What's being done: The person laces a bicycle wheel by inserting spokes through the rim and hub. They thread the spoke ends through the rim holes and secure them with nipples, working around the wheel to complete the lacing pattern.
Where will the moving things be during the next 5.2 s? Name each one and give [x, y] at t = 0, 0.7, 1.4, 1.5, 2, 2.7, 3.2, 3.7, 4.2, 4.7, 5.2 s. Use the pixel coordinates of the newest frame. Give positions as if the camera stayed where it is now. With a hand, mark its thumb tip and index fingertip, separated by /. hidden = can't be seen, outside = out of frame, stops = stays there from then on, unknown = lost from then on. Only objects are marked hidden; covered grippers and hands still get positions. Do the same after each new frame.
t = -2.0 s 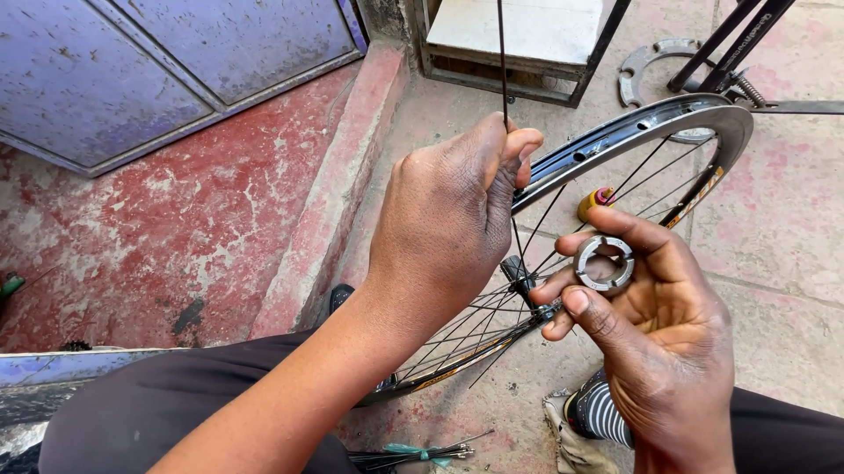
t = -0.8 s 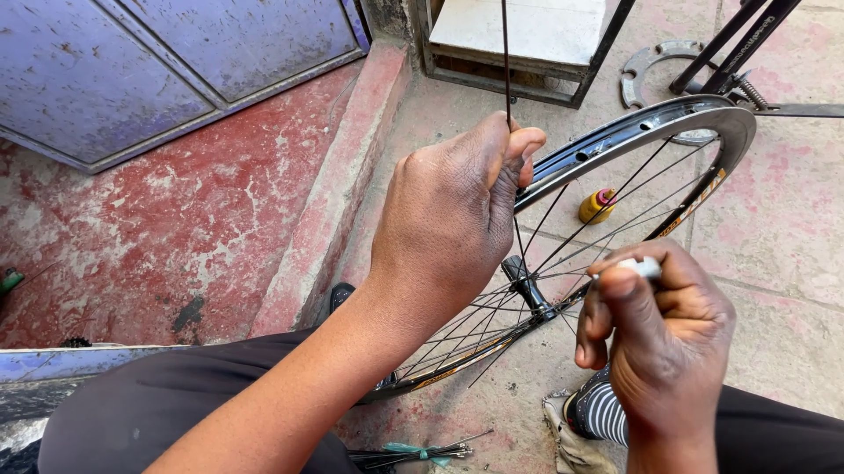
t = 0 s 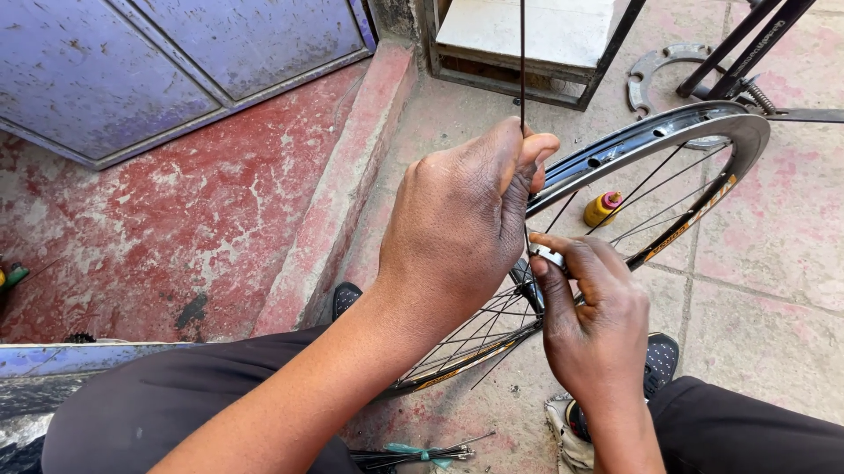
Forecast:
black bicycle wheel: [534, 270] [530, 271] [525, 274] [525, 275] [524, 274] [523, 269] [528, 270] [526, 276] [531, 274] [539, 290] [545, 318]
round metal spoke wrench: [549, 257] [534, 229] [532, 227] [532, 229] [532, 232] [530, 242] [539, 235] [531, 237] [541, 240] [633, 210] [806, 154]
loose black spoke: [522, 68] [519, 73] [520, 74] [519, 73] [518, 75] [515, 75] [526, 75] [516, 70] [527, 73] [562, 70] [742, 73]
left hand: [531, 164]/[534, 164] [519, 179]/[528, 168] [527, 171]/[523, 173] [526, 170]/[526, 169] [525, 181]/[529, 168] [522, 181]/[529, 170] [524, 182]/[531, 174] [526, 173]/[535, 166] [533, 171]/[543, 164] [565, 168]/[556, 169] [685, 198]/[634, 181]
right hand: [537, 257]/[531, 240] [547, 232]/[510, 204] [550, 233]/[518, 225] [548, 237]/[520, 222] [553, 239]/[537, 220] [515, 240]/[543, 228] [508, 251]/[555, 218] [543, 249]/[545, 243] [528, 240]/[557, 239] [641, 185]/[631, 167] [697, 116]/[676, 137]

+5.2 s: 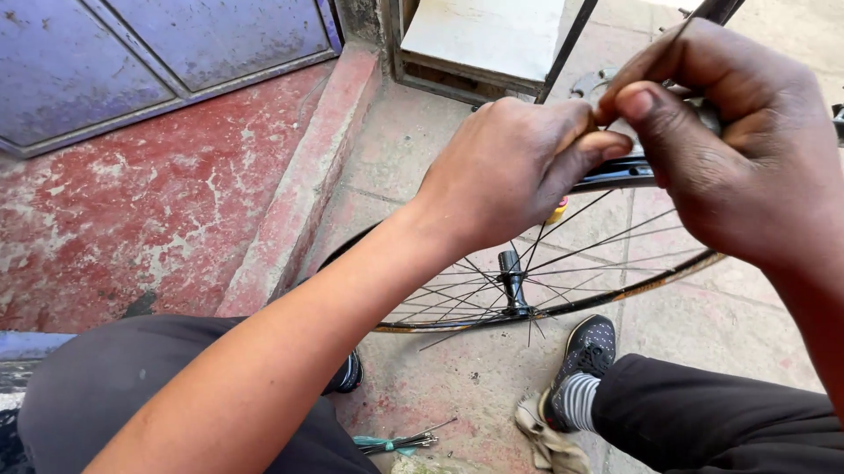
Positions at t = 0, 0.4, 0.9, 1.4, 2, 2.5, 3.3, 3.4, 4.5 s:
black bicycle wheel: [514, 263] [540, 251] [536, 238] [544, 229] [554, 218] [552, 216] [546, 209] stops
round metal spoke wrench: [703, 116] hidden hidden hidden hidden hidden [742, 92] [740, 92] hidden
loose black spoke: [659, 55] [686, 42] [665, 53] [674, 64] [682, 69] [685, 77] [690, 59] [687, 60] [696, 71]
left hand: [622, 152]/[583, 147] [686, 143]/[631, 98] [554, 279]/[521, 270] [539, 265]/[543, 272] [560, 232]/[568, 238] [570, 226]/[577, 233] [598, 193]/[585, 172] [594, 186]/[588, 168] [614, 171]/[620, 161]
right hand: [629, 89]/[615, 107] [680, 52]/[673, 82] [659, 37]/[659, 72] [688, 37]/[679, 71] [690, 49]/[685, 70] [695, 58]/[686, 90] [687, 49]/[674, 81] [687, 50]/[673, 84] [702, 57]/[682, 98]

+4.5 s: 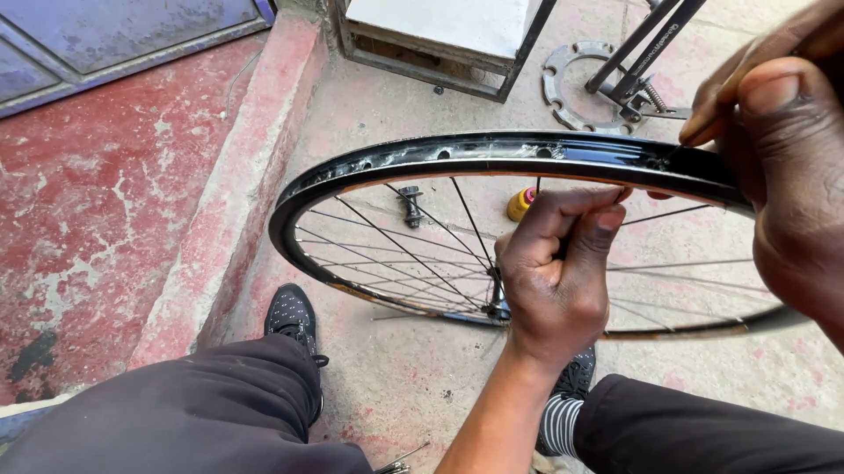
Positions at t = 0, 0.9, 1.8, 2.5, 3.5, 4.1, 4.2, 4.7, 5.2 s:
round metal spoke wrench: hidden [819, 134] [834, 140] [814, 151] [822, 166] outside outside [822, 155] hidden
loose black spoke: [745, 72] [728, 73] [749, 79] [741, 75] [756, 84] [774, 86] [775, 84] [753, 78] [755, 94]
left hand: [608, 208]/[614, 191] [619, 199]/[596, 198] [617, 202]/[608, 205] [607, 205]/[599, 199] [605, 207]/[602, 206] [623, 214]/[588, 260] [632, 215]/[606, 233] [607, 199]/[615, 209] [603, 204]/[615, 216]
right hand: [767, 52]/[712, 109] [735, 49]/[704, 100] [747, 66]/[701, 136] [726, 69]/[692, 148] [734, 89]/[704, 132] [766, 82]/[730, 132] [773, 73]/[722, 136] [739, 80]/[739, 94] [786, 62]/[754, 90]

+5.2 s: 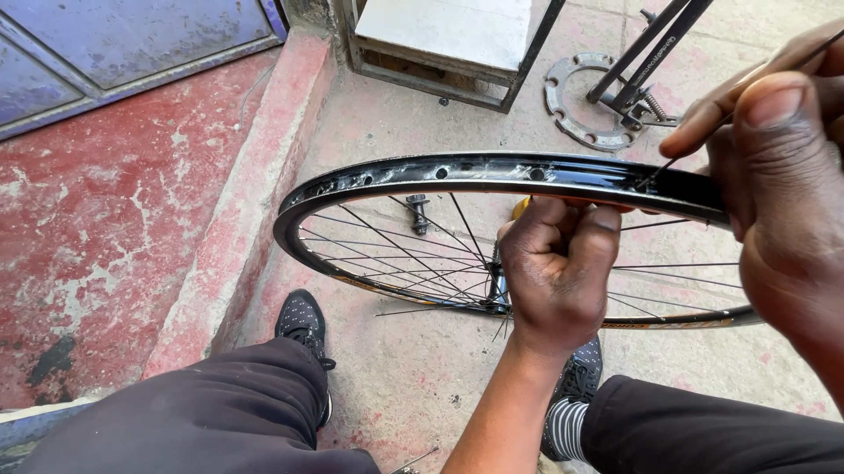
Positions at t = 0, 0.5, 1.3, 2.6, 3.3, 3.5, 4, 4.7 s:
loose black spoke: [745, 103] [751, 107] [766, 106] [776, 98] [763, 103] [763, 109] [777, 99] [780, 93]
left hand: [606, 209]/[618, 219] [617, 213]/[601, 222] [602, 208]/[617, 229] [616, 215]/[616, 225] [619, 216]/[614, 212] [623, 216]/[615, 214] [622, 213]/[615, 204] [606, 215]/[612, 211]
right hand: [772, 74]/[745, 100] [779, 77]/[755, 107] [793, 75]/[782, 108] [783, 77]/[792, 104] [779, 78]/[773, 102] [791, 74]/[781, 105] [798, 67]/[788, 98] [790, 73]/[799, 97]

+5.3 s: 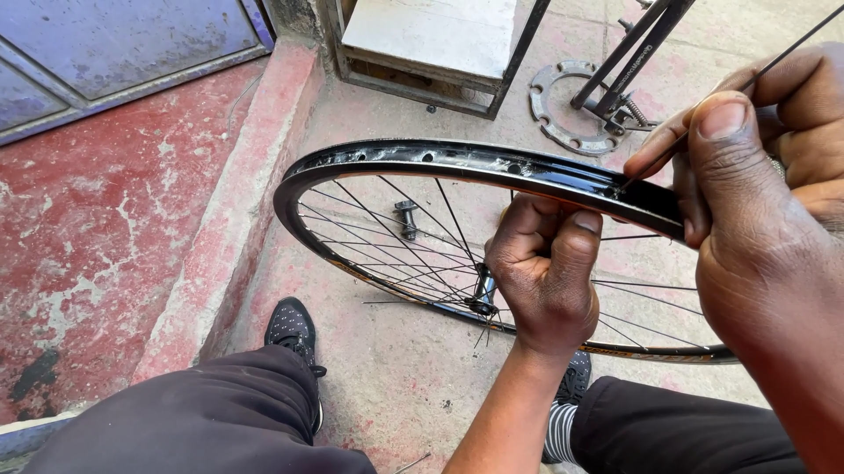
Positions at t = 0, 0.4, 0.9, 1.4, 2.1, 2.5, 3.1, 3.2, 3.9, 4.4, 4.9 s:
loose black spoke: [732, 97] [734, 100] [740, 105] [741, 105] [735, 117] [737, 114] [741, 113] [741, 114] [699, 81] [730, 98] [732, 109]
left hand: [582, 212]/[584, 210] [592, 220]/[587, 209] [589, 213]/[592, 212] [599, 224]/[593, 213] [572, 215]/[586, 231] [591, 220]/[588, 210] [587, 212]/[594, 226] [588, 212]/[597, 222] [598, 219]/[593, 217] [584, 216]/[591, 240] [590, 220]/[590, 216]
right hand: [715, 90]/[722, 118] [722, 87]/[725, 114] [758, 80]/[754, 105] [752, 85]/[751, 106] [751, 88]/[741, 124] [769, 78]/[743, 118] [784, 68]/[757, 111] [793, 66]/[764, 107] [679, 107]/[679, 84] [692, 98]/[693, 108] [689, 102]/[677, 123]

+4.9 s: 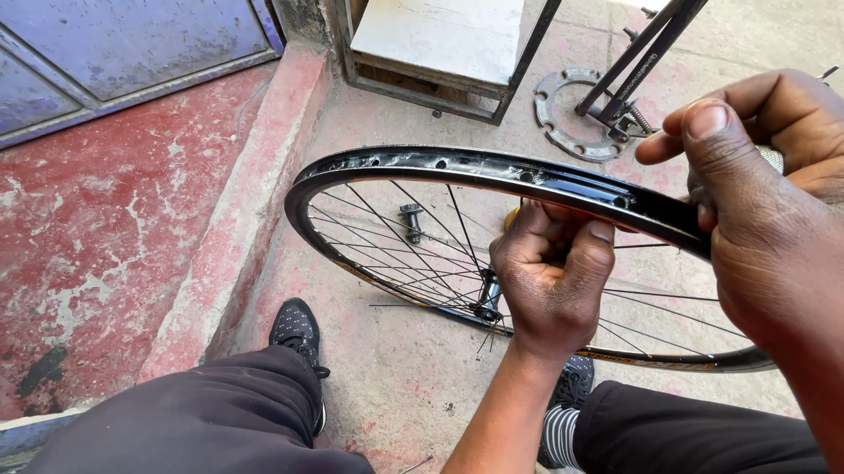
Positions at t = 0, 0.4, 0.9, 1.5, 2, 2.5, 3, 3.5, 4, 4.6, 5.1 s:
black bicycle wheel: [509, 266] [508, 266] [509, 263] [505, 255] [493, 254] [494, 247] [492, 242] [487, 266] [451, 278] [460, 253] [461, 240]
round metal spoke wrench: [769, 159] [765, 165] [748, 177] [737, 187] [734, 191] [731, 178] [720, 168] hidden hidden hidden hidden
left hand: [600, 225]/[599, 220] [586, 216]/[610, 234] [592, 211]/[605, 216] [578, 200]/[591, 189] [578, 204]/[582, 192] [569, 216]/[571, 202] [576, 212]/[572, 197] [572, 151]/[577, 130] [461, 150]/[467, 153] [513, 150]/[533, 95] [278, 206]/[259, 179]
right hand: [697, 112]/[685, 131] [695, 114]/[680, 139] [656, 166]/[648, 157] [639, 169]/[647, 159] [636, 168]/[628, 158] [635, 152]/[635, 157] [640, 133]/[617, 143] [595, 131]/[593, 146] [457, 250]/[458, 225] [488, 240]/[487, 239] [557, 216]/[558, 209]

